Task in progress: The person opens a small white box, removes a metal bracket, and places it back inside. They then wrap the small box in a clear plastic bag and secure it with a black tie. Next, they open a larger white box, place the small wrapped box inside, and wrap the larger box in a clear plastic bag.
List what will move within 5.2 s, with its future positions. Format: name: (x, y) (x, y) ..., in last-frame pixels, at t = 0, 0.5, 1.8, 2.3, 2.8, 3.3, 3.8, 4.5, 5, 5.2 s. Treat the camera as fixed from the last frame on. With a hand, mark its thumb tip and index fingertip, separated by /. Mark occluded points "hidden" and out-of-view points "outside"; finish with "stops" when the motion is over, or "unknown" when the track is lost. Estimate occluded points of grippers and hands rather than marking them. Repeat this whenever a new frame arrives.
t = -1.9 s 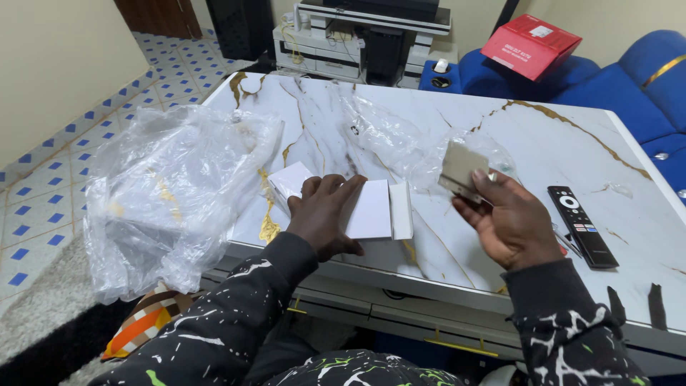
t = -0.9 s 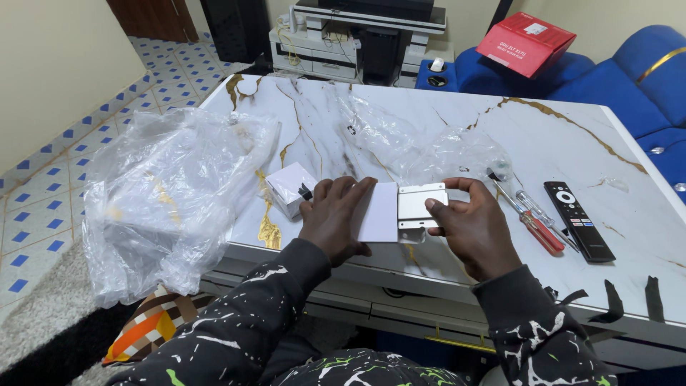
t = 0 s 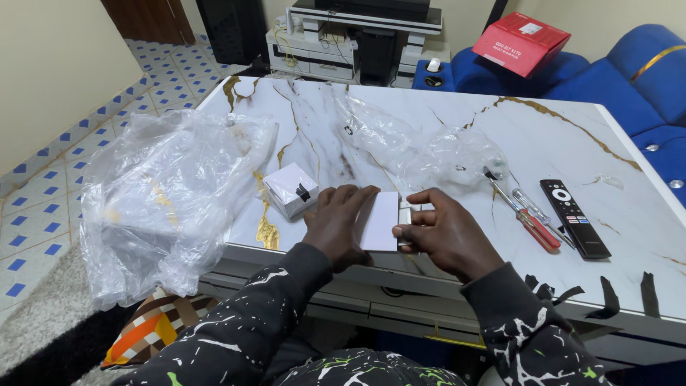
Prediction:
flat white cardboard box: (376, 221) (376, 223) (379, 214) (382, 213) (381, 207) (384, 209) (389, 231) (387, 225) (378, 219) (378, 219)
small clear plastic bag: (452, 161) (452, 161) (452, 161) (452, 161) (452, 161) (452, 161) (452, 161) (487, 162) (469, 178) (439, 186)
left hand: (371, 268)/(377, 190) (365, 264)/(373, 194) (365, 257)/(372, 185) (369, 257)/(374, 183) (383, 253)/(365, 183) (366, 245)/(376, 182) (358, 249)/(396, 205) (385, 220)/(382, 190) (434, 154)/(430, 164) (386, 140)/(382, 142)
right hand: (397, 228)/(410, 206) (397, 229)/(395, 201) (405, 213)/(405, 202) (409, 211)/(409, 192) (393, 214)/(407, 190) (401, 238)/(419, 205) (506, 300)/(500, 306) (522, 148)/(532, 149) (502, 195)/(497, 192) (501, 225)/(495, 216)

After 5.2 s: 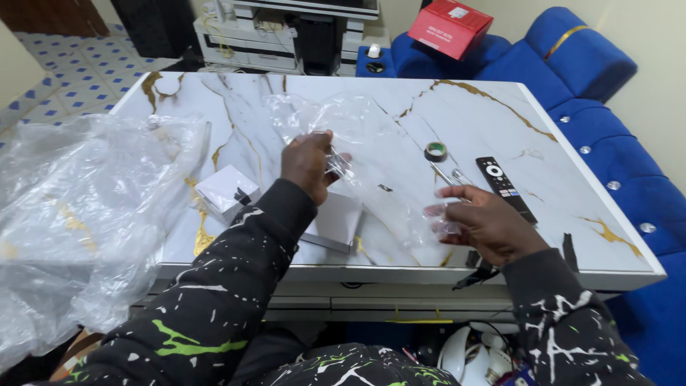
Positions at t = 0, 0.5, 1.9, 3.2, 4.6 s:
flat white cardboard box: (330, 221) (330, 221) (330, 221) (404, 199) (433, 293)
small clear plastic bag: (381, 182) (380, 178) (300, 234) (233, 128) (309, 202)
left hand: (328, 133)/(325, 135) (332, 158)/(333, 162) (304, 245)/(316, 253) (278, 165)/(281, 147) (348, 235)/(337, 228)
right hand: (446, 209)/(440, 200) (438, 217)/(434, 199) (338, 274)/(341, 259) (418, 216)/(415, 212) (489, 325)/(450, 266)

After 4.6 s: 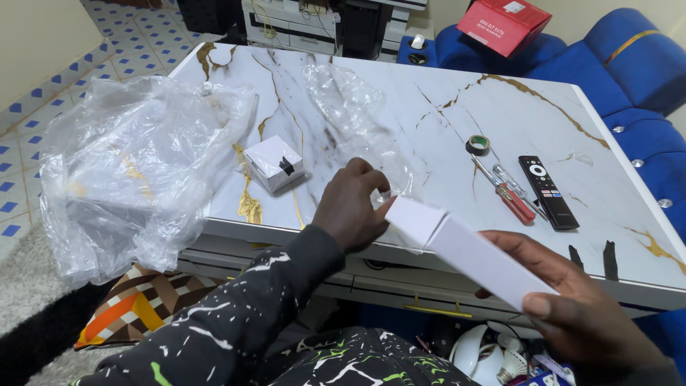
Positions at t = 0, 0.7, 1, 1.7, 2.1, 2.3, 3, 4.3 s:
flat white cardboard box: (477, 257) (432, 244) (426, 236) (423, 221) (394, 217) (390, 216) (379, 208) (372, 209)
small clear plastic bag: (370, 155) (377, 150) (379, 155) (364, 160) (353, 162) (348, 159) (350, 158) (367, 193)
left hand: (394, 200)/(382, 194) (377, 202)/(379, 198) (382, 214)/(383, 208) (398, 230)/(400, 215) (361, 212)/(359, 231) (360, 215)/(364, 233) (348, 221)/(350, 222) (365, 235)/(358, 227)
right hand: (529, 295)/(490, 244) (430, 275)/(463, 224) (412, 265)/(457, 221) (405, 254)/(456, 207) (391, 267)/(429, 202) (389, 265)/(423, 196) (392, 251)/(409, 211) (400, 251)/(411, 248)

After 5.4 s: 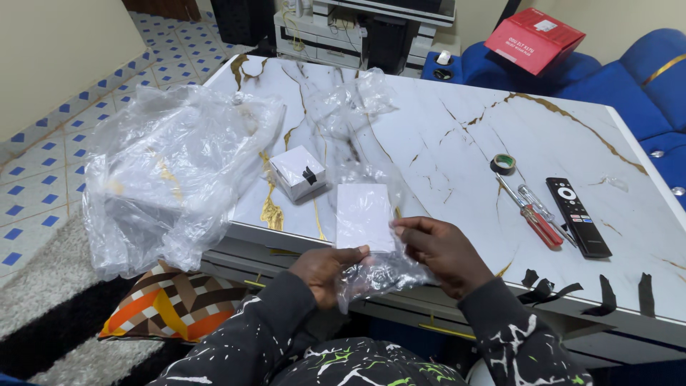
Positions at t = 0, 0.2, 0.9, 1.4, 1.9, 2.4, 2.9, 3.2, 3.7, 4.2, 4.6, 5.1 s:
flat white cardboard box: (364, 218) (373, 214) (379, 212) (381, 205) (376, 210) (377, 208) (374, 217) (374, 217) (381, 205) (373, 200) stops
small clear plastic bag: (372, 234) (381, 236) (381, 251) (383, 250) (377, 257) (382, 253) (375, 264) (377, 271) (384, 251) (389, 235) (382, 234) (378, 229)
left hand: (363, 247)/(372, 254) (366, 251)/(375, 257) (369, 224)/(375, 242) (368, 238)/(363, 254) (361, 238)/(363, 254) (364, 246)/(365, 249) (357, 289)/(355, 284) (345, 300)/(340, 301) (364, 229)/(368, 216) (394, 246)/(404, 236) (402, 229)/(405, 227) (385, 261)/(378, 245)
right hand: (401, 233)/(390, 228) (415, 218)/(412, 227) (404, 229)/(392, 250) (398, 241)/(392, 253) (394, 277)/(392, 257) (404, 244)/(391, 258) (388, 283)/(394, 282) (398, 309)/(400, 298) (417, 261)/(420, 267) (412, 280)/(429, 269) (406, 286)/(413, 249) (394, 254)/(393, 244)

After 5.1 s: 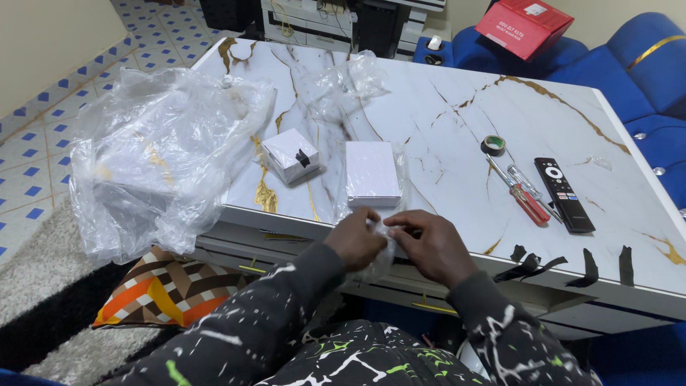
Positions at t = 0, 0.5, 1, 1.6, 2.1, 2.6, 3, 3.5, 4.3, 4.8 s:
left hand: (381, 241)/(374, 226) (339, 234)/(332, 251) (356, 242)/(341, 227) (373, 245)/(368, 228) (370, 238)/(370, 229) (370, 253)/(378, 228) (364, 248)/(375, 236) (362, 250)/(374, 239) (358, 246)/(372, 236) (363, 247)/(366, 240)
right hand: (390, 233)/(389, 224) (369, 233)/(383, 231) (369, 232)/(362, 214) (374, 246)/(370, 221) (387, 257)/(397, 227) (402, 238)/(408, 229) (411, 176)/(410, 197) (390, 165)/(386, 163) (389, 145)/(394, 146) (402, 149)/(405, 147)

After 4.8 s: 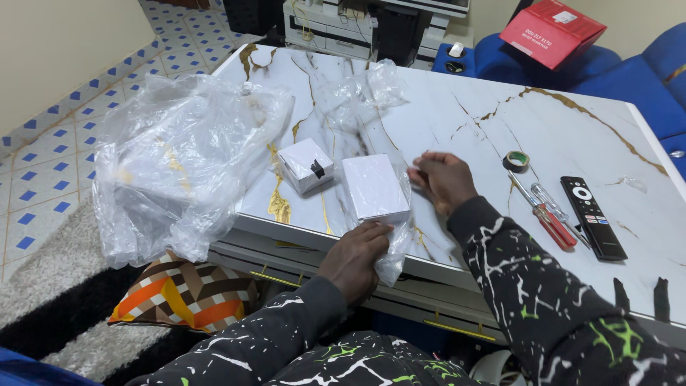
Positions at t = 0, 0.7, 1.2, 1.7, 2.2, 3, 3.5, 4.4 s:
small clear plastic bag: (384, 214) (383, 212) (389, 208) (387, 205) stops
left hand: (376, 259)/(380, 252) (371, 259)/(387, 246) (387, 250)/(391, 237) (386, 233)/(380, 213) (379, 243)/(386, 216) (387, 213)/(383, 209) (387, 202)/(381, 199) (390, 198)/(397, 183)
right hand: (419, 159)/(421, 156) (398, 184)/(398, 168) (407, 257)/(409, 229) (407, 234)/(407, 220) (396, 235)/(395, 224) (398, 179)/(400, 170) (396, 180)/(392, 176) (398, 194)/(403, 189)

